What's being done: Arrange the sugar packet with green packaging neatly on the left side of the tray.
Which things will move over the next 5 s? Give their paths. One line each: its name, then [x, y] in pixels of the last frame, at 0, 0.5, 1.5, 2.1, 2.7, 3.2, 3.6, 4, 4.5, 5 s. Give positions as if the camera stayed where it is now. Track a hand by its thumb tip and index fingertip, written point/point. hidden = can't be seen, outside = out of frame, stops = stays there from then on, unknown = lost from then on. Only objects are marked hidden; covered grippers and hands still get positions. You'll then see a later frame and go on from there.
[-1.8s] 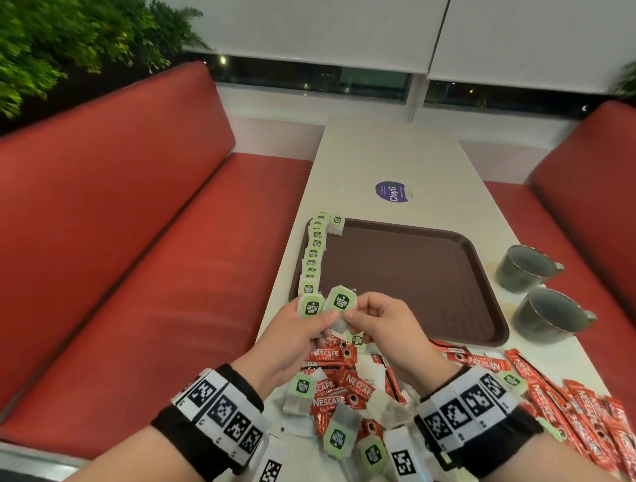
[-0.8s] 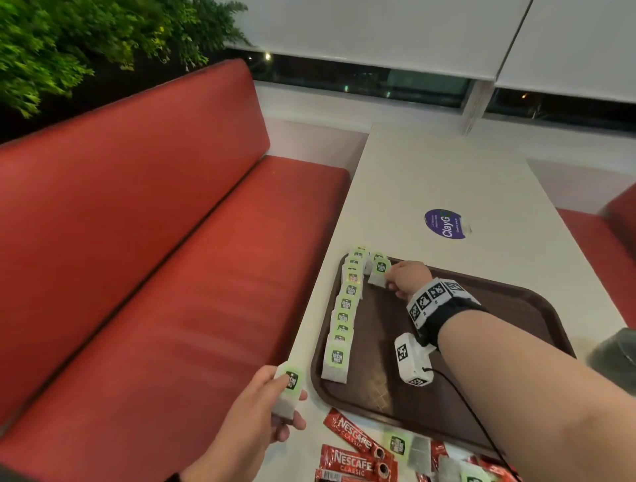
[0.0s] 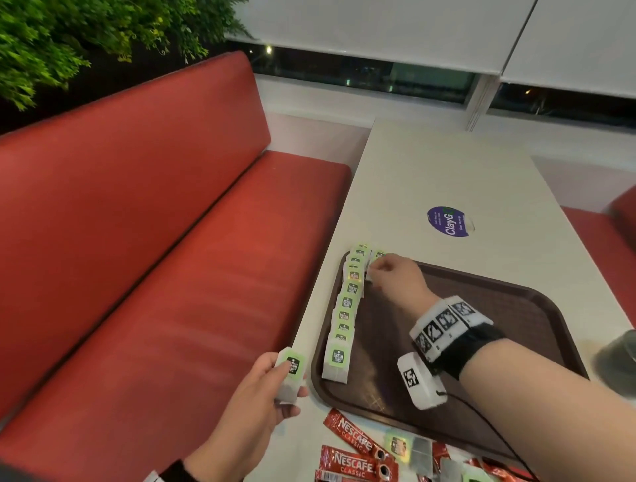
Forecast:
green-tagged tea bag: [290, 373] [333, 318] [376, 277] stops
green-tagged tea bag: hidden hidden hidden outside outside outside outside outside [395, 313] [376, 289]
green-tagged tea bag: outside outside outside outside outside outside [301, 459] [326, 443] [344, 374] [312, 364]
green-tagged tea bag: hidden hidden hidden hidden hidden hidden [291, 469] [315, 461] [325, 368] [294, 358]
left hand: [289, 362]/[299, 364] [321, 325]/[326, 318] [271, 360]/[275, 353] [325, 457]/[330, 449] outside/[317, 479] outside [305, 460]/[317, 446] [330, 444]/[342, 432] [346, 378]/[344, 358] [313, 366]/[313, 353]
right hand: [373, 272]/[369, 272] [340, 325]/[344, 332] [394, 276]/[393, 276] [496, 464]/[500, 460] outside outside outside outside [401, 308]/[408, 311] [384, 282]/[386, 279]

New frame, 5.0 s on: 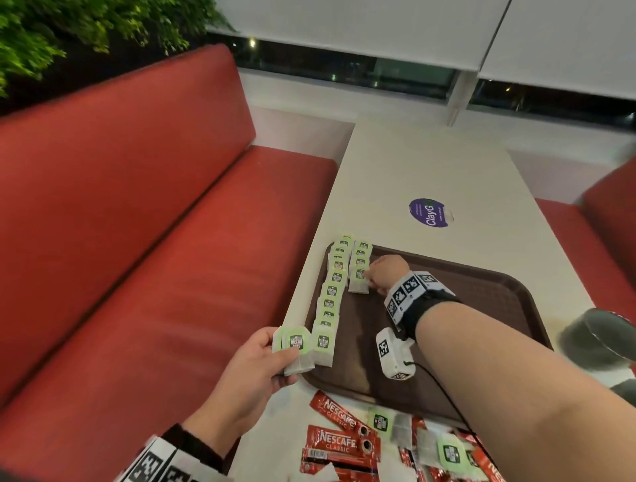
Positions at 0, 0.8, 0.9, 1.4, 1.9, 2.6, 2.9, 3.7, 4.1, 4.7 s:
green-tagged tea bag: [298, 349] [314, 336] [321, 336] [358, 289] [354, 290] [356, 288] [356, 288] [356, 288] hidden hidden
green-tagged tea bag: [280, 344] [294, 330] [301, 330] [302, 332] [296, 338] [325, 328] [336, 313] [352, 300] stops
left hand: [299, 350]/[299, 338] [308, 336]/[308, 323] [315, 336]/[314, 321] [305, 326]/[310, 320] [299, 332]/[304, 328] [324, 322]/[333, 315] [328, 321]/[327, 310] [286, 345]/[285, 337] [256, 384]/[257, 377] outside
right hand: [367, 271]/[369, 268] [321, 337]/[326, 340] [325, 337]/[331, 341] [369, 292]/[370, 295] [363, 291]/[365, 292] [335, 320]/[338, 317] [344, 310]/[350, 314] [363, 294]/[367, 296] [462, 366]/[459, 369] outside

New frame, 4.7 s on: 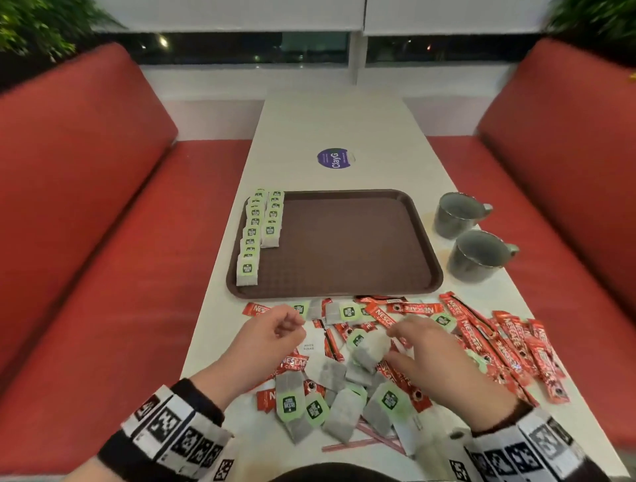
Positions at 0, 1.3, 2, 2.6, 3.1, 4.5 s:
green-tagged tea bag: [372, 349] [384, 327] [365, 308] [306, 303] [283, 287] [267, 248]
green-tagged tea bag: [358, 341] [372, 315] [343, 299] [277, 299] [260, 295] [223, 279]
green-tagged tea bag: hidden [348, 316] [302, 304] [256, 287] [247, 288] [207, 279]
left hand: [304, 327]/[306, 323] [342, 319]/[347, 303] [328, 292]/[333, 303] [279, 280]/[280, 287] [276, 299]/[271, 281] [221, 272]/[222, 263]
right hand: [382, 351]/[382, 331] [371, 329]/[379, 323] [350, 309]/[345, 307] [313, 306]/[311, 299] [286, 287]/[272, 270] [274, 249]/[278, 249]

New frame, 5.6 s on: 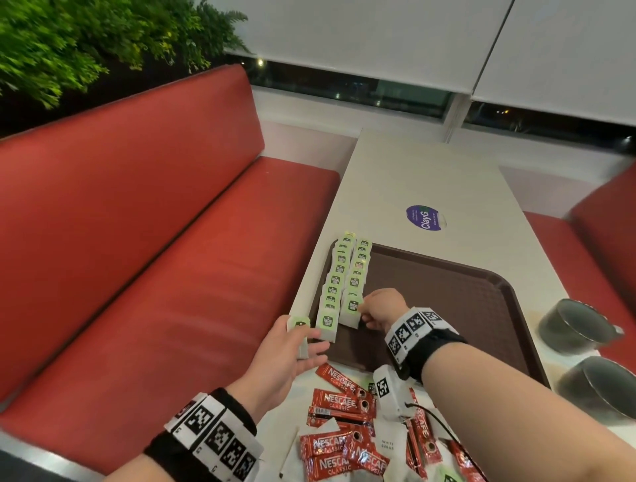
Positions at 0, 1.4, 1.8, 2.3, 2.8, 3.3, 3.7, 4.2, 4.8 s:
green-tagged tea bag: [299, 333] [351, 316] stops
green-tagged tea bag: hidden hidden hidden hidden hidden hidden outside outside [375, 333]
green-tagged tea bag: hidden hidden hidden outside outside outside outside [426, 461] [328, 384]
left hand: [311, 324]/[311, 315] [311, 325]/[312, 320] [307, 331]/[309, 326] [355, 368]/[357, 370] outside/[465, 478] outside outside/[473, 471] [412, 476]/[418, 468] [314, 389]/[324, 390]
right hand: [361, 305]/[363, 306] [355, 323]/[358, 325] [362, 320]/[367, 321] [529, 419]/[530, 416] outside outside outside outside [381, 332]/[381, 327]

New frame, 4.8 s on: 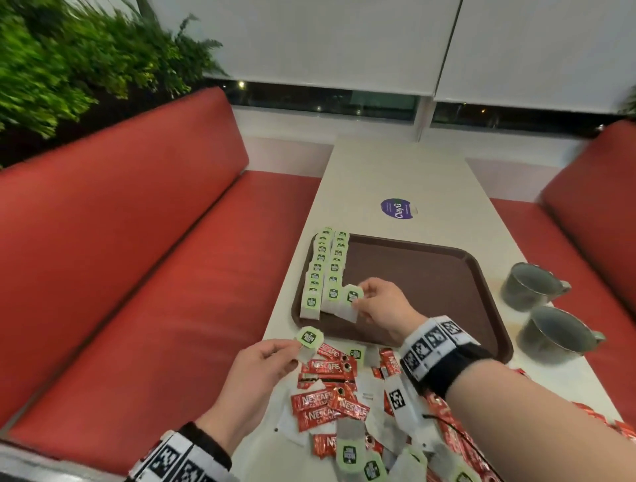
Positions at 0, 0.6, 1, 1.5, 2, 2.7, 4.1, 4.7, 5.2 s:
green-tagged tea bag: [349, 302] [330, 306] [330, 305] [330, 305] [329, 303] [331, 295] stops
green-tagged tea bag: [308, 343] [294, 331] [306, 310] [313, 305] [312, 301] [313, 294] stops
green-tagged tea bag: hidden hidden hidden [356, 355] [356, 355] [356, 355] [361, 337] [336, 367] [347, 361]
green-tagged tea bag: hidden hidden hidden hidden hidden hidden [386, 431] [392, 423] [420, 387]
left hand: [297, 349]/[305, 349] [290, 339]/[296, 325] [302, 317]/[310, 305] [308, 308]/[311, 303] [308, 310]/[310, 305] [311, 302]/[313, 295] [375, 345]/[379, 362] [340, 363]/[345, 361] [354, 356]/[363, 355]
right hand: [355, 302]/[354, 297] [336, 304]/[338, 296] [347, 294]/[350, 291] [371, 335]/[373, 333] [341, 307]/[335, 300] [338, 299]/[335, 293] [369, 351]/[374, 359] [389, 425]/[389, 414] [433, 379]/[405, 370]

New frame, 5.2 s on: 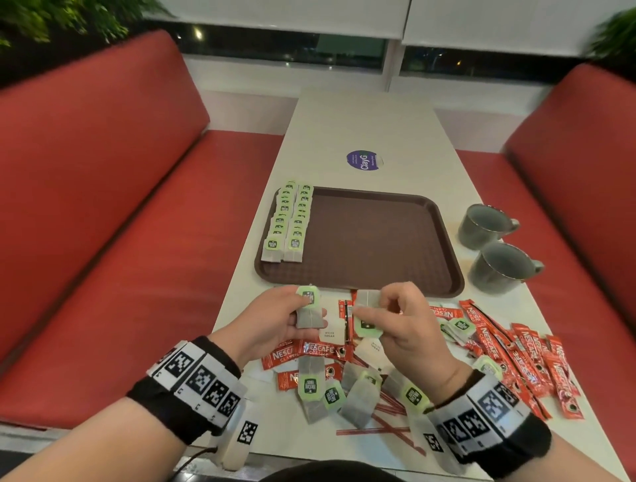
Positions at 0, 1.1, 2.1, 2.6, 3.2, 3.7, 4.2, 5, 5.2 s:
green-tagged tea bag: [309, 305] [297, 313] [292, 310] [299, 313] [276, 278] [249, 261] [236, 264] [255, 253] [259, 258]
green-tagged tea bag: [367, 314] [302, 312] [294, 313] [298, 316] [275, 276] [250, 256] [239, 258] [261, 247] [287, 240]
green-tagged tea bag: [362, 397] [362, 397] [360, 343] [313, 334] [289, 278] [280, 244] [272, 256] stops
left hand: [311, 298]/[321, 296] [307, 314]/[312, 308] [297, 311]/[307, 307] [305, 316]/[317, 312] [286, 277]/[294, 268] [253, 251]/[260, 246] [241, 260]/[245, 252] [263, 247]/[267, 241] [255, 246]/[261, 241]
right hand: [382, 309]/[355, 302] [350, 338]/[346, 330] [368, 341]/[363, 344] [334, 338]/[328, 337] [297, 271]/[299, 266] [286, 250]/[284, 248] [278, 259]/[279, 254] [270, 254]/[274, 258] [296, 247]/[298, 250]

